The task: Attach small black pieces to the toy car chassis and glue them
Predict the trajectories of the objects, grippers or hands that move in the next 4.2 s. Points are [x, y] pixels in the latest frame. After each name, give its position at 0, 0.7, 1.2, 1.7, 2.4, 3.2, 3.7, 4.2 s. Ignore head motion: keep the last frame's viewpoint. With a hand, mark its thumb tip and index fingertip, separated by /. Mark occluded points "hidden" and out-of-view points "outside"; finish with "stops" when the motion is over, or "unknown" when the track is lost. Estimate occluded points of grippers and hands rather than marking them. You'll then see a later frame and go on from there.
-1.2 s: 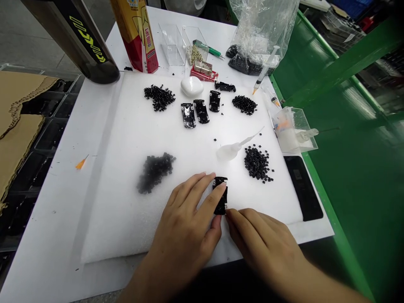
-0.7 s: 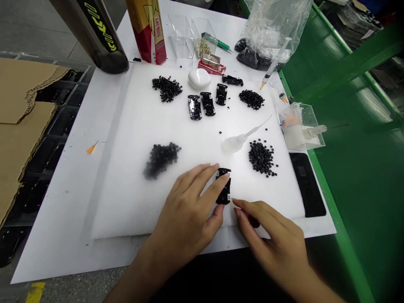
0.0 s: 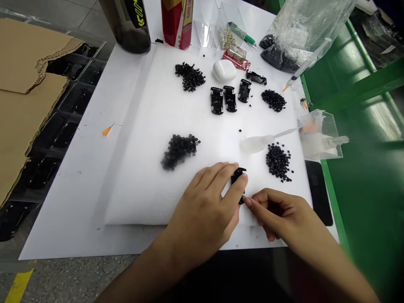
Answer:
small black square piece: hidden hidden [199, 153] [248, 182] stops
left hand: [235, 199]/[247, 176] [236, 202]/[240, 184] [235, 203]/[239, 189] [238, 200]/[246, 175] [240, 199]/[248, 176] [241, 201]/[248, 176] [222, 200]/[245, 169] [222, 197]/[244, 174]
right hand: [243, 202]/[253, 217] [204, 155]/[200, 158] [206, 157]/[206, 160] [254, 186]/[254, 186] [259, 187]/[254, 186] [263, 190]/[259, 190] [246, 209]/[236, 205] [249, 210]/[235, 202]

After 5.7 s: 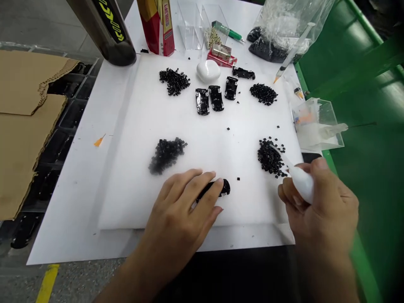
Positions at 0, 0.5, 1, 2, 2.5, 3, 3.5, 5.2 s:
black toy car chassis: [213, 189] [220, 185] [221, 185] [219, 187] [214, 192] [215, 192] [215, 192] [218, 184]
white glue squeeze bottle: [302, 181] [296, 186] [291, 185] [303, 188] [295, 189] [291, 188] [292, 189] [248, 125]
left hand: [215, 203]/[222, 182] [218, 194]/[224, 190] [217, 192]/[225, 187] [217, 193]/[223, 191] [211, 198]/[222, 200] [213, 199]/[221, 201] [211, 198]/[220, 201] [213, 191]/[220, 188]
right hand: [315, 162]/[301, 173] [289, 163]/[295, 185] [282, 163]/[288, 187] [298, 167]/[297, 192] [281, 169]/[291, 191] [277, 170]/[283, 177] [279, 170]/[284, 182] unknown

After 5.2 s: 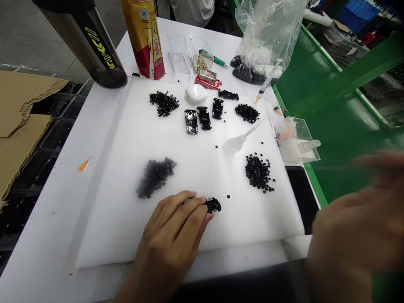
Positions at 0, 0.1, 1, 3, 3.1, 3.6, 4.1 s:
thin metal needle tool: hidden [265, 188] [239, 203] [347, 133] stops
left hand: [203, 214]/[210, 210] [204, 213]/[210, 209] [202, 215]/[211, 217] [206, 224]/[222, 219] [206, 222]/[222, 217] [206, 223]/[222, 216] [209, 223]/[224, 216]

